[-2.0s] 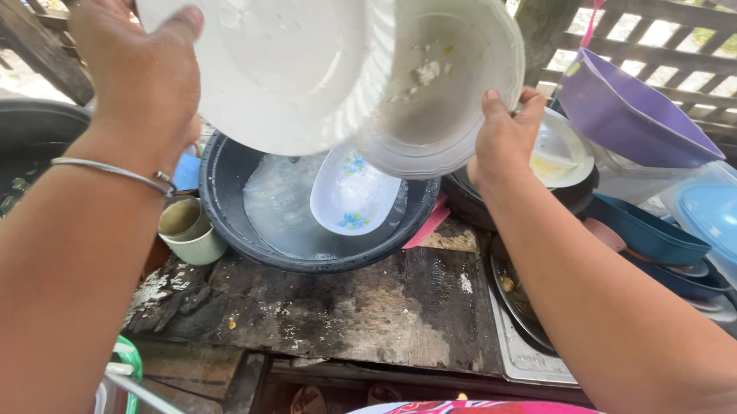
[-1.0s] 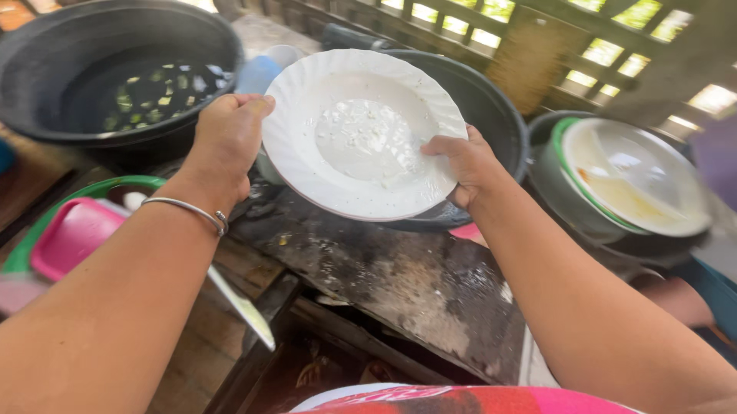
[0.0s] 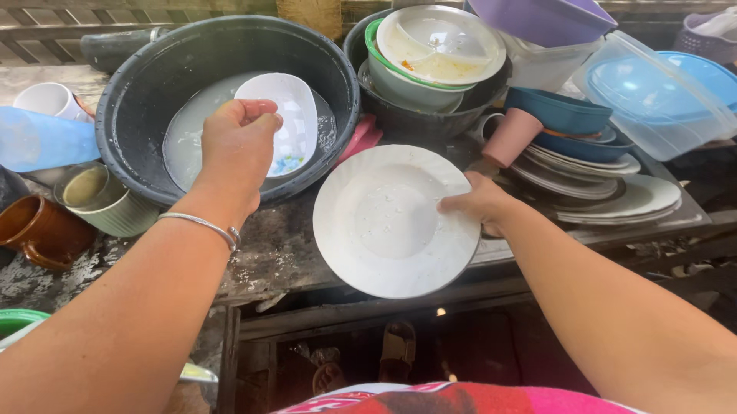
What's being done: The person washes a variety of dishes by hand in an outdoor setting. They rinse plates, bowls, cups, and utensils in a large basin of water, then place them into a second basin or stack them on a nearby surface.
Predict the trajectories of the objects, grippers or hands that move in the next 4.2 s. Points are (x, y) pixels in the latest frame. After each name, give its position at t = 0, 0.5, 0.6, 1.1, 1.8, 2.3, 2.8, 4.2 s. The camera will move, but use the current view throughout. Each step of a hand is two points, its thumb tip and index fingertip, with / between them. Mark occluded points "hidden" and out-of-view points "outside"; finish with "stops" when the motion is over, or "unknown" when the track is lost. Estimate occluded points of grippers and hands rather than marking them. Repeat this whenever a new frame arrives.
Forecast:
white plate with fluted rim: (396, 220) (368, 276) stops
white oval dish with blue flowers: (282, 122) (282, 122) (282, 122) (282, 122) (282, 122) (282, 122) (282, 122) (263, 125)
small pink plastic tray: (362, 138) (352, 145) (349, 149) (354, 145) outside hidden hidden hidden
white divided plate: (440, 45) (440, 45) (440, 45) (440, 45) (440, 45) hidden hidden (416, 44)
left hand: (277, 120)/(275, 110) (225, 157)/(222, 147) (204, 169)/(202, 160) (174, 220)/(173, 208) outside outside outside (238, 135)/(217, 129)
right hand: (446, 213)/(445, 191) (349, 132)/(339, 128) (345, 129)/(336, 126) (350, 136)/(346, 136) (42, 309)/(43, 301) unknown

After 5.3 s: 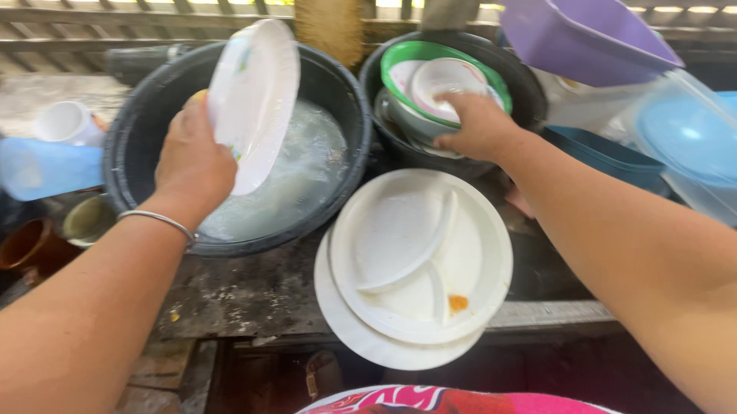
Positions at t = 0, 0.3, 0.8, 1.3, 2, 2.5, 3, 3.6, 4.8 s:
white oval dish with blue flowers: (253, 103) (236, 108) (246, 62) (230, 35) (402, 92) (390, 111) (252, 151) (253, 133) (282, 143)
stack of bowls with green rim: (443, 92) (433, 88) (477, 31) (426, 30) (420, 87) (376, 96) (226, 130) (223, 117) (252, 121)
plate with pink flowers: hidden (433, 131) (433, 131) (433, 131) (433, 131) (433, 131) (433, 131) (458, 86) (410, 249)
small white bowl: hidden hidden (468, 118) (468, 118) (468, 118) (468, 118) (468, 118) (435, 102) (453, 138)
left hand: (217, 142)/(205, 88) (192, 155)/(172, 90) (205, 133)/(203, 32) (194, 78)/outside (342, 20)/(341, 51) (319, 113)/(326, 108) (182, 191)/(163, 158) (193, 187)/(184, 162) (207, 192)/(218, 174)
right hand: (438, 145)/(436, 98) (429, 83)/(437, 73) outside outside/(473, 8) (430, 173)/(419, 147) (493, 96)/(498, 99) (479, 140)/(487, 138) (494, 59)/(489, 32) (457, 204)/(456, 181)

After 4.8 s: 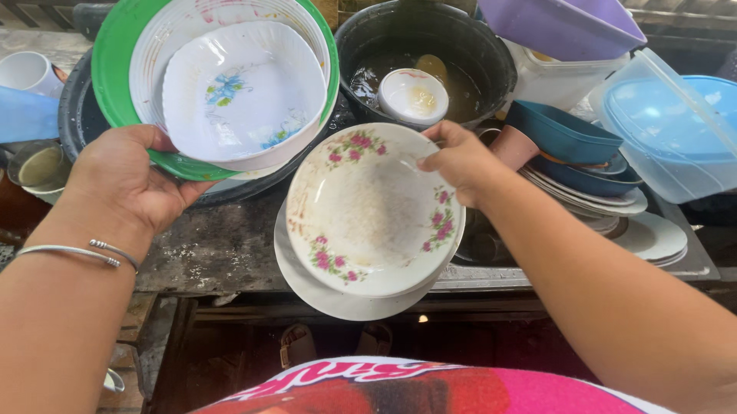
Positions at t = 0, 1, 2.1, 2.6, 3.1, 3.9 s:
white oval dish with blue flowers: (243, 94) (189, 116) (147, 202) (162, 250) (181, 271) outside
stack of bowls with green rim: (215, 75) (155, 100) (66, 190) (78, 217) (114, 243) outside
plate with pink flowers: (374, 209) (358, 226) stops
small white bowl: (413, 98) (386, 75) (70, 160) (80, 198) (108, 225) outside
left hand: (162, 133)/(176, 120) (93, 160)/(93, 133) (18, 294)/outside outside/(9, 392) outside outside
right hand: (417, 163)/(417, 141) (394, 90)/(401, 84) (185, 116)/(190, 115) (144, 195)/(144, 176) (165, 211)/(169, 193) (41, 357)/(67, 328)

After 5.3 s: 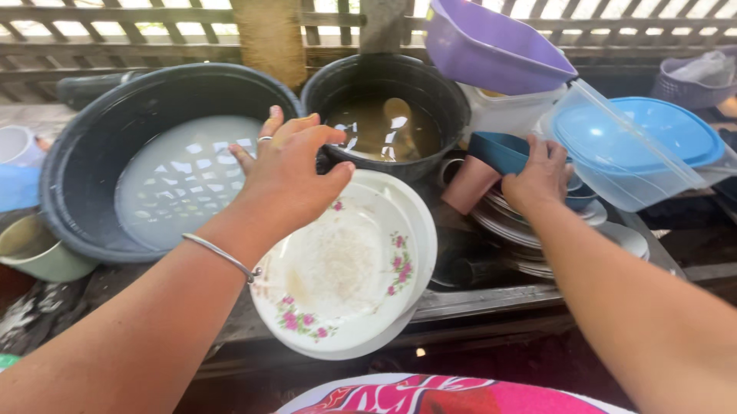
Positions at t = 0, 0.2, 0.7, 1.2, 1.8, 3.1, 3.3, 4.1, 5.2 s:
teal rectangular container: (507, 153) (506, 151) (487, 130) (472, 25) (554, 5) (666, 41) outside outside outside
orange lid: hidden hidden hidden (497, 152) (675, 48) (700, 34) (703, 92) outside outside
purple plastic tub: (495, 48) (495, 48) (495, 48) (495, 48) (476, 27) (614, 52) (644, 92) outside outside
clear container with blue lid inside: (628, 144) (628, 144) (628, 144) (628, 144) (628, 144) (593, 124) (609, 135) (675, 187) (678, 162)
white square tub: (507, 113) (507, 113) (507, 113) (507, 113) (507, 113) (507, 113) (507, 113) (549, 83) (576, 52)
left hand: (348, 172)/(340, 143) (413, 152)/(405, 122) (449, 70)/(448, 130) (418, 24)/(426, 45) (479, 5)/outside outside outside/(574, 12) (583, 44)/(556, 49) (575, 23)/(559, 15)
right hand: (509, 175)/(531, 137) (513, 170)/(529, 160) (547, 135)/(516, 156) (509, 173)/(511, 166) (725, 64)/(731, 55) (729, 114)/(692, 118) outside/(703, 148) outside outside

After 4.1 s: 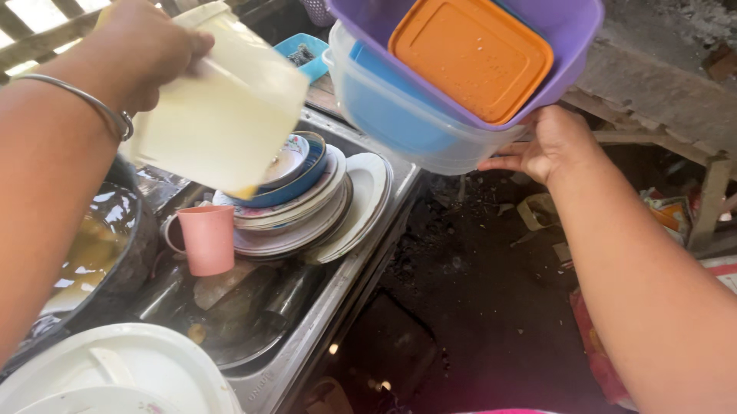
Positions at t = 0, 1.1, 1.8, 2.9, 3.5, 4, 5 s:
teal rectangular container: (512, 14) outside outside outside hidden hidden (43, 12)
orange lid: (470, 54) (448, 25) (418, 28) outside outside outside outside
purple plastic tub: (466, 52) (449, 29) (422, 27) outside outside outside outside
clear container with blue lid inside: (409, 121) (396, 91) (371, 91) outside outside (238, 69) (178, 71)
white square tub: (219, 103) (205, 59) (166, 100) stops
white bottle with green cap: hidden hidden (191, 27) (201, 59) outside outside (26, 258)
left hand: (206, 40)/(188, 60) (159, 34)/(137, 31) (157, 144)/(113, 96) (189, 52)/(184, 25) outside outside outside
right hand: (524, 90)/(506, 100) (483, 78)/(490, 85) (465, 84)/(471, 86) (430, 18)/(440, 5) outside outside/(257, 3) (262, 20)/(261, 27)

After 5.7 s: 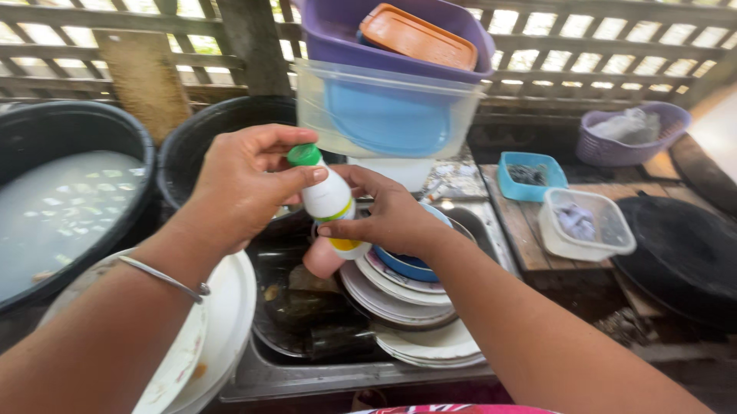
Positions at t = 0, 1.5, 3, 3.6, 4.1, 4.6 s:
white bottle with green cap: (329, 204) (445, 153) (445, 153) hidden hidden hidden
small floral bowl: (435, 216) (432, 248) (357, 177) hidden hidden hidden
dark blue bowl: (415, 262) (417, 267) (379, 234) (55, 203) outside outside
bunch of spoons: hidden (434, 206) hidden (267, 184) (208, 194) (215, 205)
left hand: (319, 174)/(317, 138) (395, 270)/(395, 240) (330, 204)/(351, 206) outside/(38, 160) outside outside
right hand: (334, 229)/(337, 175) (457, 254)/(458, 239) (453, 240)/(453, 247) (315, 205)/(314, 209) (243, 203)/(279, 161) (254, 224)/(242, 204)

